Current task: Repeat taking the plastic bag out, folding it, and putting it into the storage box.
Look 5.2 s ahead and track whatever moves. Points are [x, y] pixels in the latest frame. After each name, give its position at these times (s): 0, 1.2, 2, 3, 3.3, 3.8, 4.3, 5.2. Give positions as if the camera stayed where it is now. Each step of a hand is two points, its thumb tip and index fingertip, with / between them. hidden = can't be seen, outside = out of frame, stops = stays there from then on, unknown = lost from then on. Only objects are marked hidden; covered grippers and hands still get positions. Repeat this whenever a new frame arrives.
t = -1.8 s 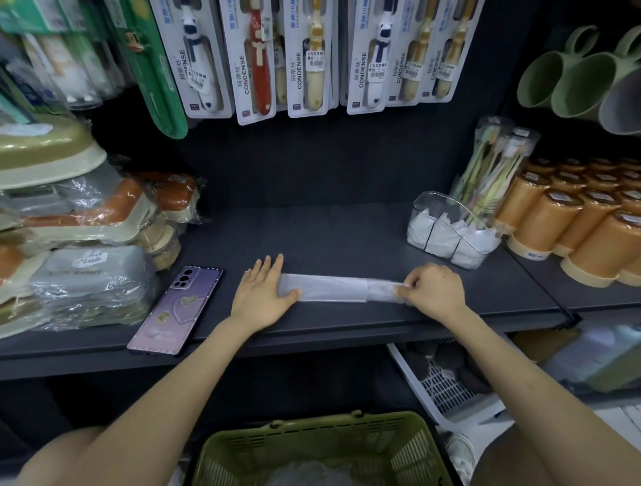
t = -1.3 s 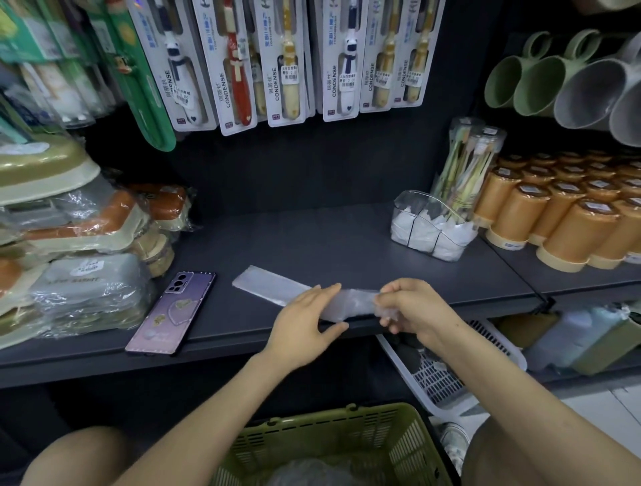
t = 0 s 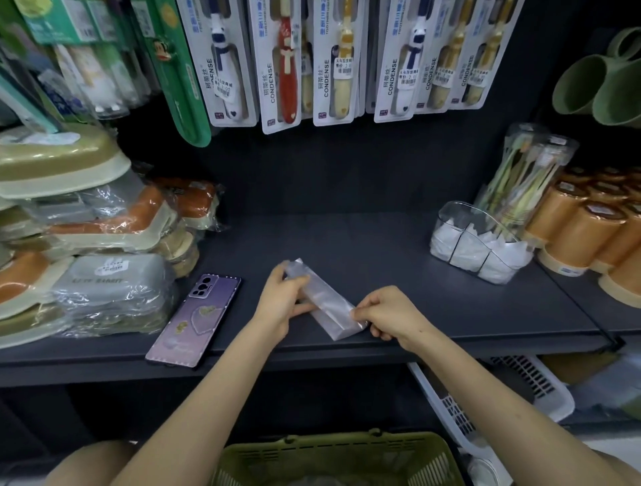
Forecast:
translucent plastic bag: [325, 301] [356, 306] [351, 304] [344, 311] [357, 304] [358, 310] [365, 320] [471, 260]
left hand: [306, 279]/[297, 264] [339, 293]/[334, 272] [361, 302]/[365, 279] [344, 306]/[358, 291] [356, 302]/[357, 294] [350, 298]/[356, 291] [359, 319]/[354, 300] [430, 261]/[426, 232]
right hand: [356, 316]/[356, 322] [384, 325]/[379, 303] [381, 330]/[368, 296] [383, 297]/[393, 299] [384, 275]/[387, 263] [373, 298]/[369, 291] [396, 300]/[384, 278] [493, 254]/[495, 258]

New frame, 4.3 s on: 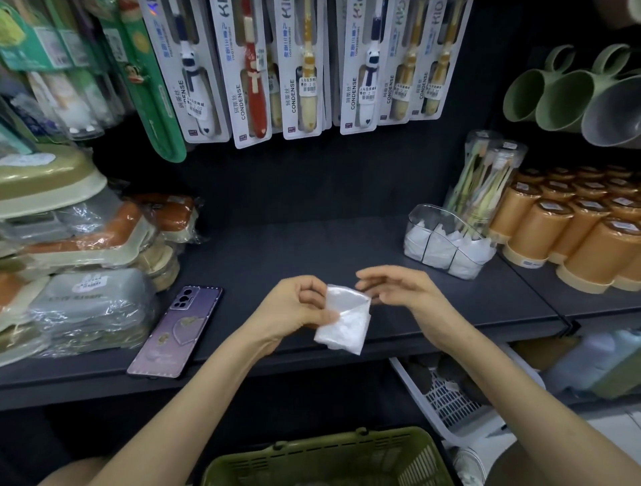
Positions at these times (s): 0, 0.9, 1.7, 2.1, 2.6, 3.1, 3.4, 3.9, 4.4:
translucent plastic bag: [344, 320] [439, 258] [435, 242] [420, 265] [415, 278] [411, 283] [411, 277] [397, 248] hidden
clear divided storage box: [448, 243] [448, 243] [455, 266] [450, 275] [451, 279] [454, 285] [450, 285] [424, 254] [426, 253]
left hand: [336, 319]/[331, 301] [402, 261]/[398, 234] [431, 280]/[420, 230] [426, 294]/[414, 241] [427, 310]/[417, 250] [430, 315]/[420, 254] [424, 310]/[415, 254] [406, 274]/[397, 239] [307, 342]/[295, 318]
right hand: [369, 298]/[357, 278] [457, 251]/[459, 255] [452, 232]/[452, 235] [436, 243]/[440, 250] [424, 276]/[434, 259] [403, 300]/[413, 278] [410, 289]/[419, 271] [459, 313]/[462, 315] [358, 474]/[364, 476]

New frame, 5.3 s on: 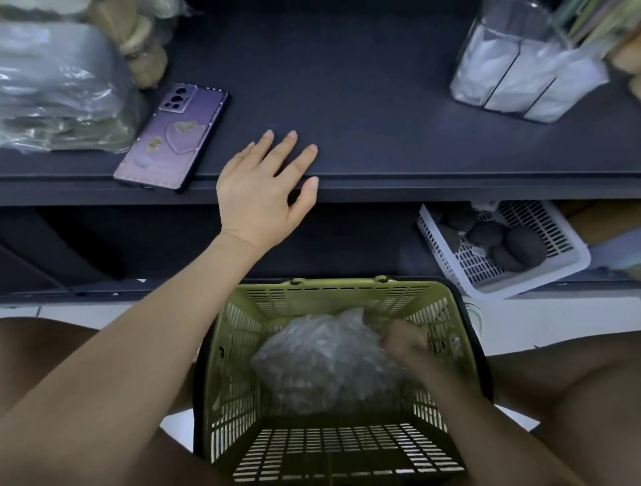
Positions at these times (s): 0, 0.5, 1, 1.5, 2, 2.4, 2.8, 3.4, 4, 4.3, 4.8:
translucent plastic bag: [329, 359] [421, 311] [435, 304] [371, 194] [331, 189] [363, 227] [371, 102] [261, 111] [273, 110] [282, 139] [305, 143]
left hand: [308, 166]/[307, 145] [347, 205]/[345, 203] [409, 135]/[385, 164] [281, 59]/[295, 53] [199, 79]/[227, 95] [350, 48]/[328, 11] outside outside outside outside [170, 14]/[167, 1]
right hand: [384, 336]/[386, 347] [435, 255]/[433, 265] [411, 217]/[432, 206] [429, 93]/outside [470, 72]/[463, 91] [414, 24]/[426, 54] [581, 20]/outside [441, 174]/[479, 161] [527, 119]/[575, 112] [483, 147]/[497, 97] [502, 95]/[499, 95]

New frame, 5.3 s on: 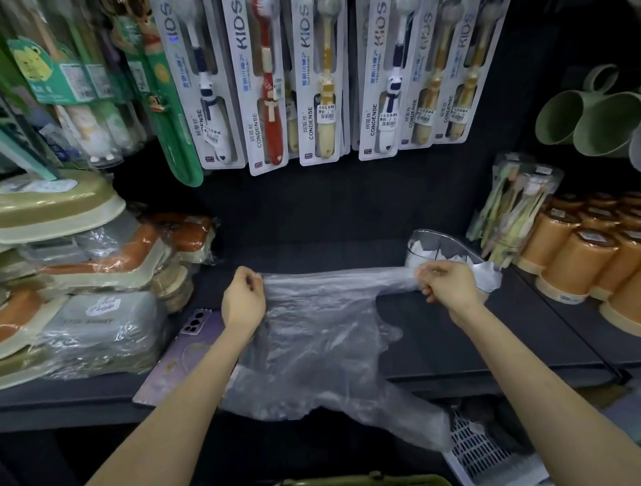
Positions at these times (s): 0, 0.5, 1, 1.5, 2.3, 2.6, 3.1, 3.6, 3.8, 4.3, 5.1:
translucent plastic bag: [320, 343] [331, 329] [331, 329] [346, 330] [322, 332] [317, 329] [319, 325] [328, 331] [327, 349] [351, 371] [347, 344]
left hand: [254, 273]/[254, 282] [265, 265]/[260, 287] [253, 346]/[247, 332] [255, 332]/[237, 325] [287, 306]/[278, 294] [295, 293]/[283, 273] [305, 333]/[302, 296] [291, 336]/[294, 315] [287, 386]/[292, 369] [280, 372]/[280, 354] [273, 325]/[266, 319]
right hand: [417, 272]/[414, 272] [417, 310]/[406, 313] [435, 343]/[436, 342] [462, 333]/[465, 333] [339, 305]/[347, 281] [308, 296]/[312, 275] [318, 344]/[319, 338] [343, 409]/[345, 378] [347, 395]/[353, 400] [359, 357]/[370, 376] [351, 320]/[352, 326]

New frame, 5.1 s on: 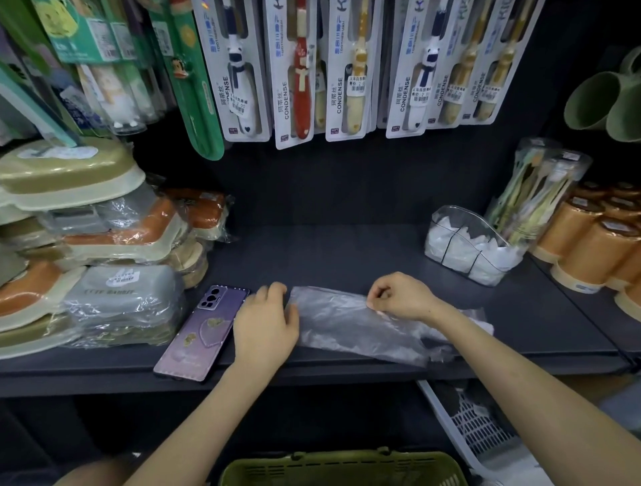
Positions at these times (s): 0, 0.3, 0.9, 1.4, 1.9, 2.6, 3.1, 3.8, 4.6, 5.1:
translucent plastic bag: [363, 325] [372, 324] [375, 317] [378, 326] [383, 326] [378, 315] [371, 308] [377, 309] [393, 312] [388, 312]
left hand: [289, 304]/[282, 298] [333, 318]/[328, 295] [334, 324]/[321, 283] [334, 324]/[322, 286] [334, 321]/[321, 287] [324, 323]/[322, 313] [311, 287]/[309, 299] [344, 305]/[339, 278] [348, 308]/[347, 280] [348, 308]/[345, 280]
right hand: [367, 302]/[368, 307] [368, 296]/[367, 302] [347, 312]/[356, 298] [428, 326]/[424, 295] [412, 333]/[405, 298] [393, 317]/[394, 328] [381, 297]/[394, 310] [380, 298]/[388, 306] [441, 312]/[434, 286] [430, 299]/[430, 286]

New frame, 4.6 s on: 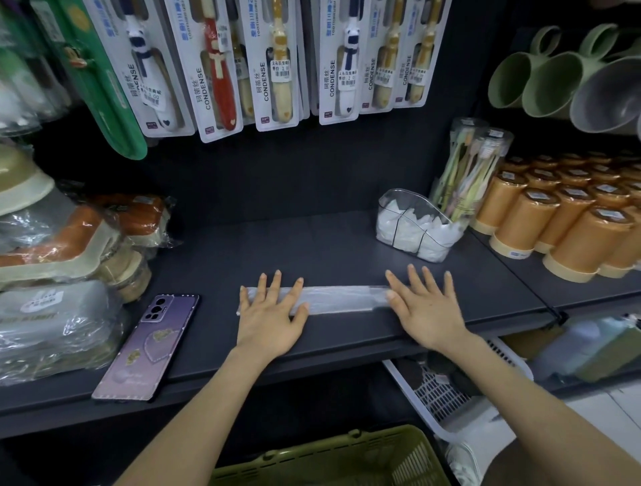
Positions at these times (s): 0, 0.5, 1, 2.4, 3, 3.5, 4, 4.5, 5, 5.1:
translucent plastic bag: [349, 299] [345, 299] [344, 316] [290, 301] [286, 310] [297, 304] [304, 306] [304, 305] [313, 319] [316, 314]
left hand: [305, 300]/[301, 272] [304, 301]/[300, 273] [301, 301]/[292, 277] [281, 295]/[275, 277] [290, 308]/[292, 287] [301, 302]/[295, 282] [279, 302]/[281, 275] [279, 301]/[277, 274] [309, 317]/[316, 310] [314, 315]/[321, 305]
right hand: [392, 293]/[386, 268] [382, 281]/[383, 269] [396, 323]/[402, 323] [310, 316]/[316, 317] [308, 315]/[310, 315] [320, 308]/[321, 300] [332, 311]/[328, 280] [334, 304]/[338, 316] [342, 275]/[352, 275] [343, 265]/[349, 260]

